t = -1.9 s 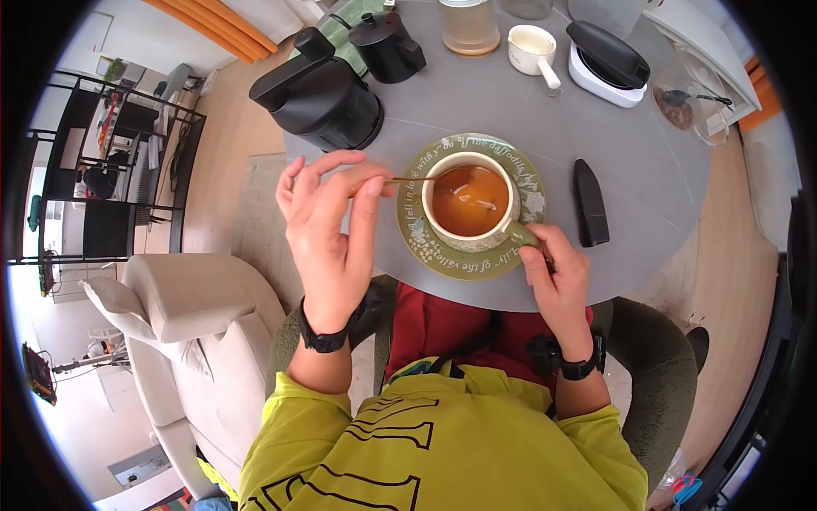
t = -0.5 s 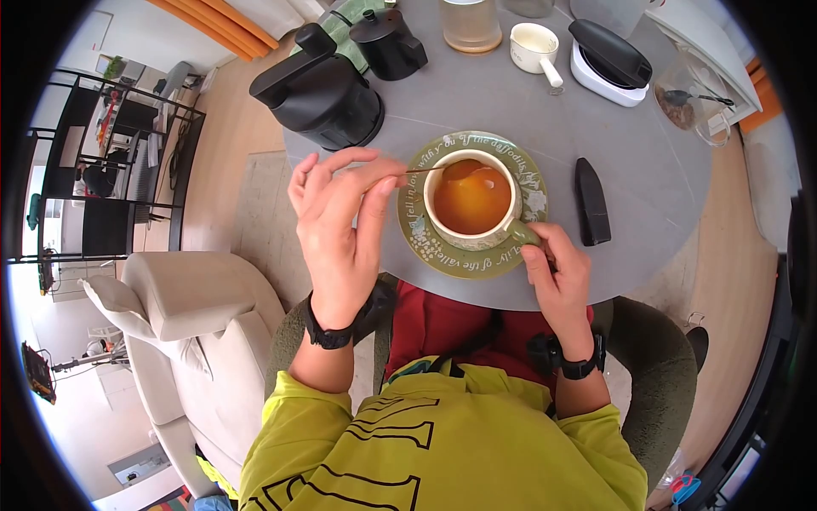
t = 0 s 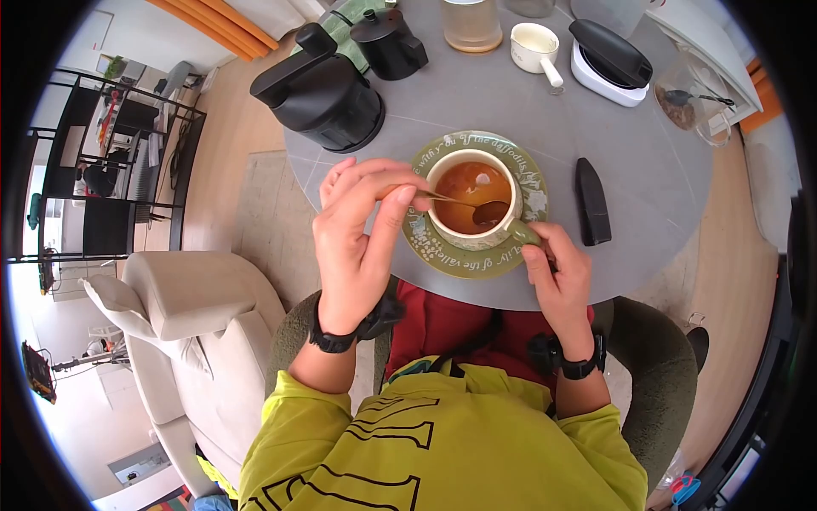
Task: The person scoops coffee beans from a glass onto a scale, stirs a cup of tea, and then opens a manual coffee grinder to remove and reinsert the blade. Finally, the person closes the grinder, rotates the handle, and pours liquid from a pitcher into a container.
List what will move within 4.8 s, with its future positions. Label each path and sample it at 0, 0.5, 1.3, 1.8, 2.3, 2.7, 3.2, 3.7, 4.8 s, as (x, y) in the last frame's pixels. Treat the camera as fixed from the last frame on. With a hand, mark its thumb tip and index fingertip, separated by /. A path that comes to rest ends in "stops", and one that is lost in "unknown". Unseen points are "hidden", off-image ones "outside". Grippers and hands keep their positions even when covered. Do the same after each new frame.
gold spoon: (442, 198) (413, 196) (421, 202) (409, 222) (397, 217) (398, 214) (370, 191) (350, 175) (356, 182)
green and cream patterned teacup: (474, 201) (473, 200) (472, 200) (474, 200) (477, 200) (474, 201) (470, 200) (475, 197) (466, 224)
left hand: (403, 187)/(415, 186) (371, 183)/(379, 181) (369, 189)/(379, 185) (359, 250)/(371, 234) (339, 244)/(351, 233) (340, 238)/(352, 227) (295, 214)/(316, 202) (284, 202)/(300, 190) (292, 204)/(311, 191)

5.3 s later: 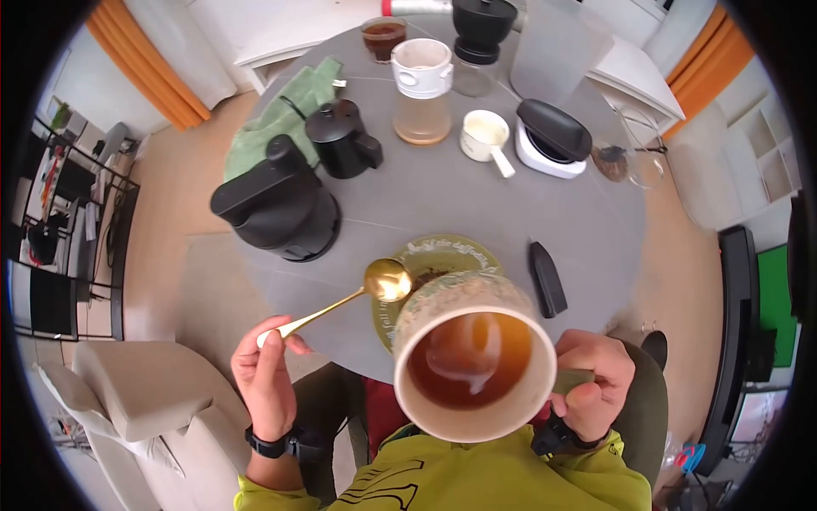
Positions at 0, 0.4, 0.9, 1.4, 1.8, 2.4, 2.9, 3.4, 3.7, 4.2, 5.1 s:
gold spoon: (337, 305) (337, 305) (339, 303) (327, 306) (321, 318) (343, 330) (416, 346) (414, 347) (430, 336) (418, 333) (426, 339)
green and cream patterned teacup: (472, 356) (473, 366) (476, 367) (462, 301) (443, 304) stops
left hand: (271, 334)/(287, 315) (270, 335)/(284, 317) (268, 333)/(283, 315) (261, 339)/(277, 318) (261, 349)/(274, 327) (279, 359)/(293, 338) (368, 341)/(382, 331) (377, 345)/(385, 341) (385, 327)/(397, 321) (388, 330)/(393, 328) (388, 326)/(396, 322)
right hand: (555, 397)/(553, 373) (555, 416)/(551, 379) (563, 413)/(550, 375) (535, 315)/(516, 331) (510, 317)/(496, 339) (502, 327)/(490, 340) (495, 334)/(502, 321) (495, 337)/(501, 320) stops

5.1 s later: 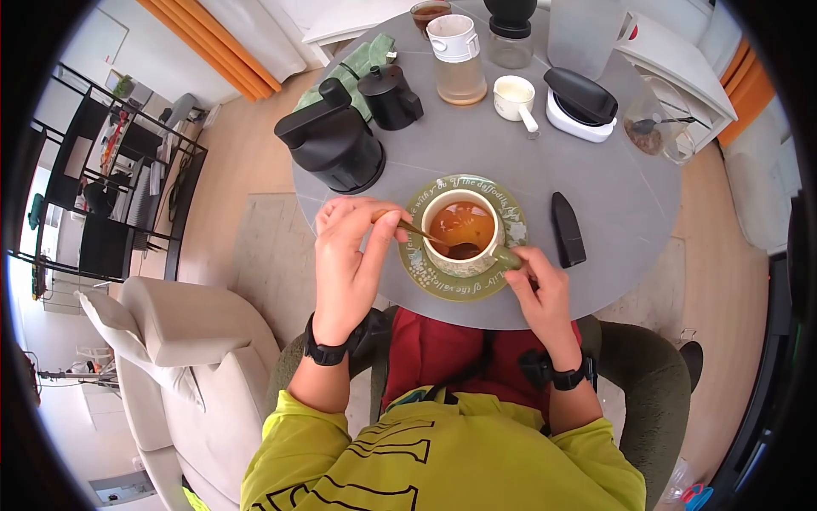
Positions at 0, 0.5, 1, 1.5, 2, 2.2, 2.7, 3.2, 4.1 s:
gold spoon: (426, 235) (417, 207) (441, 221) (420, 233) (427, 205) (412, 220) (436, 212) (427, 234) (438, 226)
left hand: (393, 215)/(403, 216) (390, 205)/(398, 203) (406, 207)/(415, 206) (382, 211)/(390, 212) (392, 201)/(400, 200) (379, 209)/(384, 210) (394, 203)/(404, 203) (389, 213)/(397, 216) (402, 211)/(410, 213)

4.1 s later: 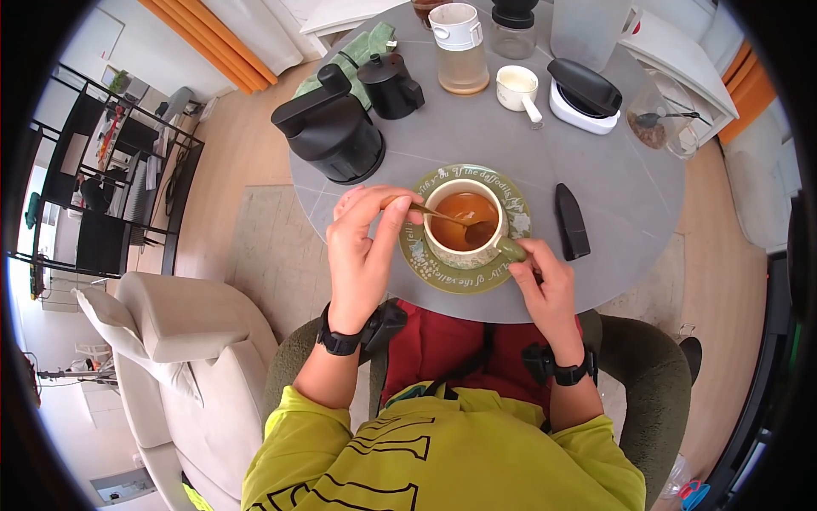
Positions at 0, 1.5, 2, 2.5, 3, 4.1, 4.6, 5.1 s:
gold spoon: (442, 216) (441, 221) (415, 218) (428, 198) (441, 220) (405, 238) (400, 234) (397, 224)
left hand: (404, 200)/(413, 202) (403, 208)/(411, 208) (381, 202)/(386, 203) (395, 194)/(402, 192) (404, 204)/(412, 206) (364, 257)/(376, 245) (353, 252)/(362, 243) (354, 249)/(362, 231)

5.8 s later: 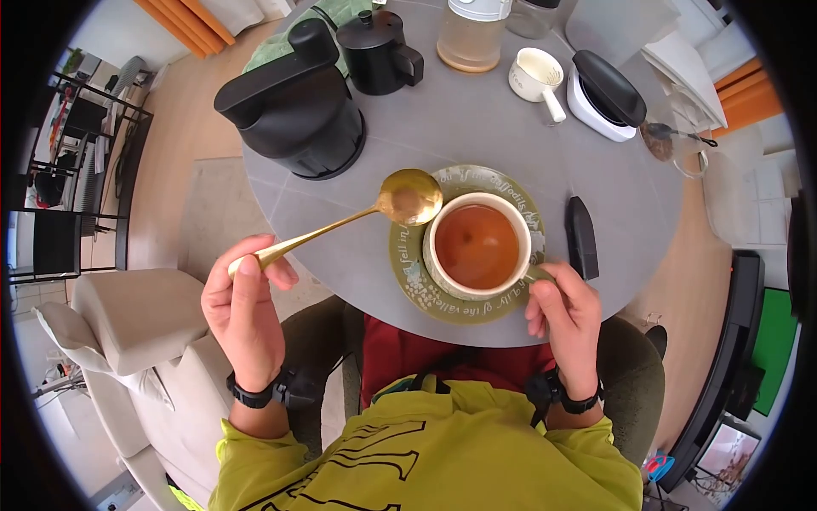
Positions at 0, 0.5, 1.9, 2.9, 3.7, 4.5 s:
gold spoon: (342, 224) (331, 214) (341, 212) (333, 214) (364, 242) (439, 271)
green and cream patterned teacup: (477, 247) (488, 297) (495, 308) (488, 263) (477, 245) (476, 244)
left hand: (245, 261)/(265, 234) (241, 251)/(262, 230) (247, 261)/(265, 237) (243, 259)/(260, 235) (278, 287)/(287, 258) (377, 281)/(388, 267)
right hand: (533, 283)/(527, 283) (560, 356)/(565, 325) (578, 363)/(576, 332) (569, 302)/(552, 296) (545, 279)/(524, 274) (524, 287)/(529, 267)

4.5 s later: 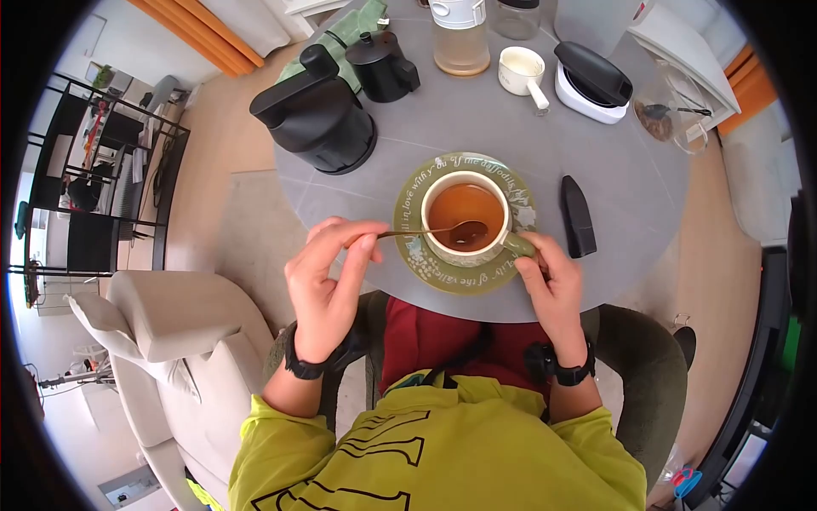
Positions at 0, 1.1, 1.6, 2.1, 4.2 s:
gold spoon: (421, 231) (436, 199) (450, 219) (428, 228) (434, 228)
left hand: (369, 238)/(378, 227) (404, 200)/(414, 197) (404, 204)/(415, 204) (386, 209)/(395, 208) (396, 208)/(411, 211)

